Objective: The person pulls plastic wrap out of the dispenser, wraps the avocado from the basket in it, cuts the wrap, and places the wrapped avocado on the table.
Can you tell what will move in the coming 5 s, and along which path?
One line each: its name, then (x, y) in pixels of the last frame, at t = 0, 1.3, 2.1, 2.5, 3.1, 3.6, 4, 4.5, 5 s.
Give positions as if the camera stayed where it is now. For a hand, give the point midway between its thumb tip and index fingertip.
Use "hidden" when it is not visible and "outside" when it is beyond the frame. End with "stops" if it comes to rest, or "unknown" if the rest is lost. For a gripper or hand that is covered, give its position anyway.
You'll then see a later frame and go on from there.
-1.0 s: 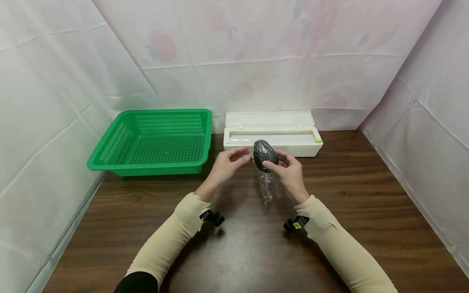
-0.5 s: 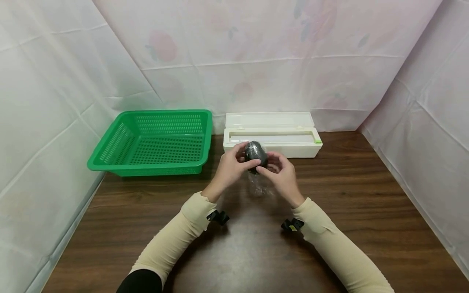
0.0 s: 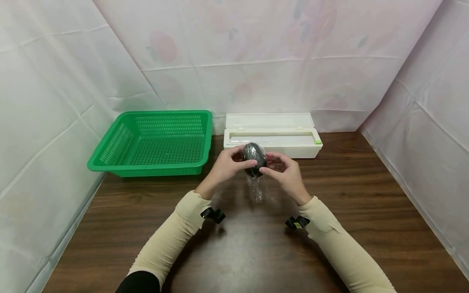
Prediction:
dark avocado: (254, 160) (256, 162) (255, 159) (251, 157) (253, 154) (250, 153) (245, 150) (246, 153) (249, 162)
clear plastic wrap sheet: (255, 179) (256, 187) (256, 186) (253, 183) (260, 174) (261, 167) (257, 163) (258, 162) (257, 167)
left hand: (248, 155) (248, 157) (248, 152) (245, 150) (243, 148) (238, 147) (232, 144) (232, 147) (235, 156)
right hand: (257, 162) (254, 163) (252, 163) (252, 162) (252, 180) (261, 179) (266, 166) (269, 168) (270, 169)

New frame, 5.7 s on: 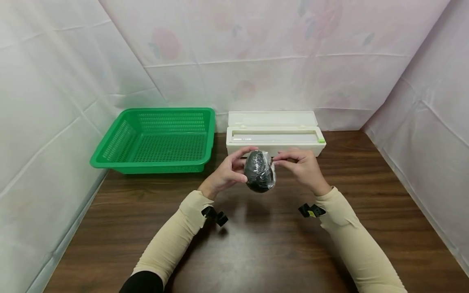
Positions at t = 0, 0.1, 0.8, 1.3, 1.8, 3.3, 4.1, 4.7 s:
left hand: (247, 164) (248, 164) (250, 164) (251, 161) (252, 162) (251, 158) (251, 160) (251, 152)
right hand: (269, 162) (268, 162) (266, 162) (263, 162) (257, 167) (263, 157) (258, 161) (261, 158)

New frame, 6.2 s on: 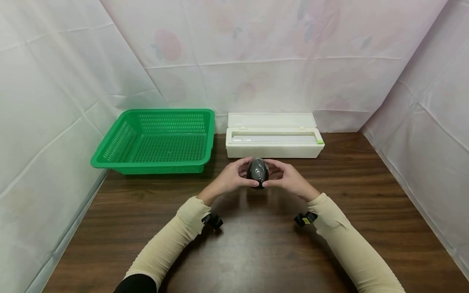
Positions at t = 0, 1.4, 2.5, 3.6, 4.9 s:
dark avocado: (258, 173) (257, 182) stops
clear plastic wrap sheet: (258, 172) (258, 181) stops
left hand: (250, 170) (252, 179) stops

